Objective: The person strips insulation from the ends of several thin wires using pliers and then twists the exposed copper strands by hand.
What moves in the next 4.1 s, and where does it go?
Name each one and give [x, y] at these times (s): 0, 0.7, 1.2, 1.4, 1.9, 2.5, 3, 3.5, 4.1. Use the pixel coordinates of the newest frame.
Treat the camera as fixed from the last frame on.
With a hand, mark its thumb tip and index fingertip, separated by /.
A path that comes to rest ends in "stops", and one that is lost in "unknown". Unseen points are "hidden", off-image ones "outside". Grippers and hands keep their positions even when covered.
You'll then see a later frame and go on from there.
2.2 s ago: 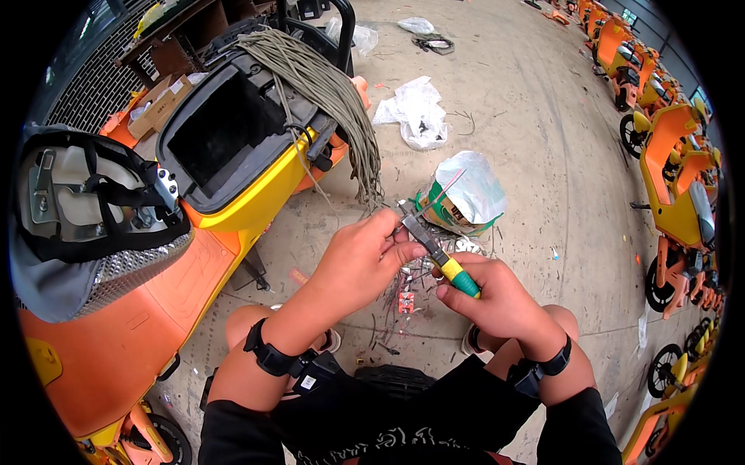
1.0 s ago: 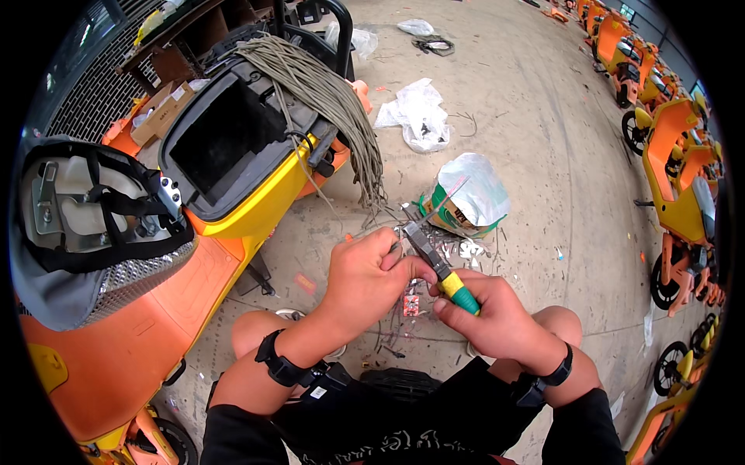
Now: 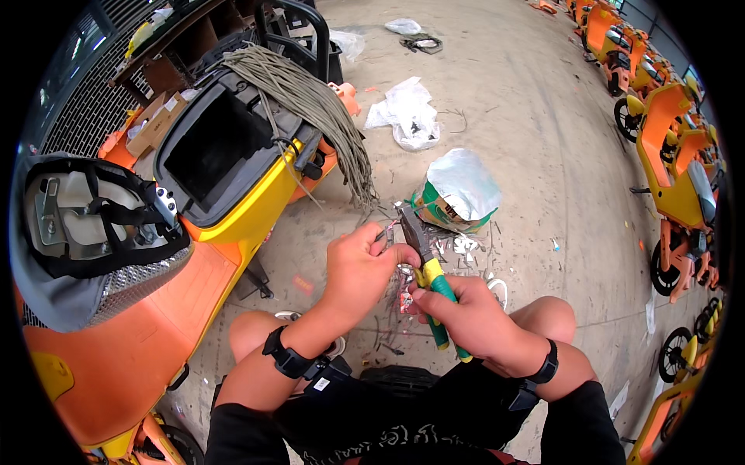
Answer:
pliers with green and yellow handles: [430, 267] [428, 260] [430, 258] [430, 258] [429, 264] [427, 264] [420, 248] [442, 306] [457, 335]
thin grey cable with red inner wire: [383, 234] [379, 225] [385, 226] [385, 227] [381, 237] [379, 230] [376, 228] [367, 297] [326, 223]
left hand: [407, 253]/[376, 257] [410, 249]/[359, 247] [415, 253]/[375, 247] [418, 256]/[379, 246] [395, 254]/[362, 258] [401, 251]/[365, 256] [407, 242]/[365, 243] [421, 314]/[349, 314] [347, 269]/[325, 291]
right hand: [417, 294]/[416, 305] [424, 299]/[423, 288] [428, 293]/[426, 287] [430, 292]/[432, 292] [429, 302]/[429, 298] [419, 297]/[416, 298] [420, 280]/[424, 270] [449, 357]/[443, 337] [443, 409]/[453, 378]

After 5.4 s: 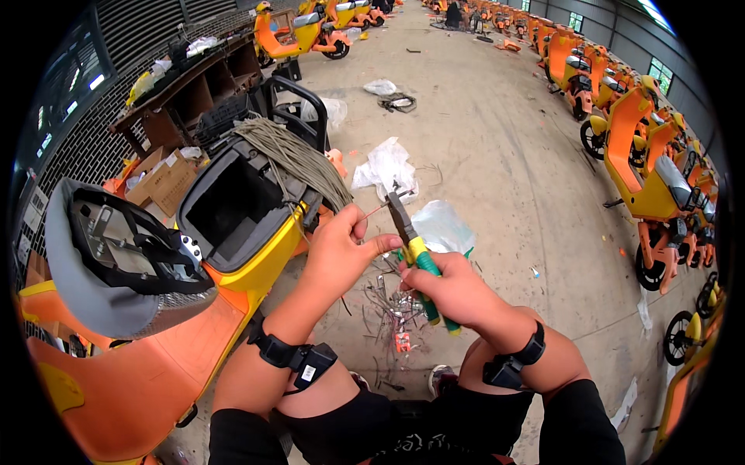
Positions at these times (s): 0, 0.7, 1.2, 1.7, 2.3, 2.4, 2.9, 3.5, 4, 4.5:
pliers with green and yellow handles: [414, 246] [434, 247] [425, 256] [424, 258] [422, 268] [418, 268] [416, 261] [446, 238] [423, 282] [435, 242]
thin grey cable with red inner wire: [367, 216] [384, 231] [388, 227] [383, 236] [378, 247] [376, 247] [369, 231] [339, 210] [345, 230] [396, 263]
left hand: [396, 241]/[356, 240] [397, 242]/[389, 251] [389, 231]/[395, 246] [402, 248]/[391, 251] [401, 267]/[362, 265] [398, 265]/[361, 266] [392, 253]/[355, 256] [370, 212]/[330, 224] [373, 247]/[337, 253] [409, 278]/[379, 278]
right hand: [406, 273]/[405, 278] [430, 278]/[431, 272] [422, 286]/[421, 276] [422, 287]/[424, 283] [422, 301]/[422, 298] [418, 301]/[420, 297] [405, 288]/[404, 296] [434, 231]/[431, 240] [423, 298]/[416, 305] [426, 251]/[407, 251]

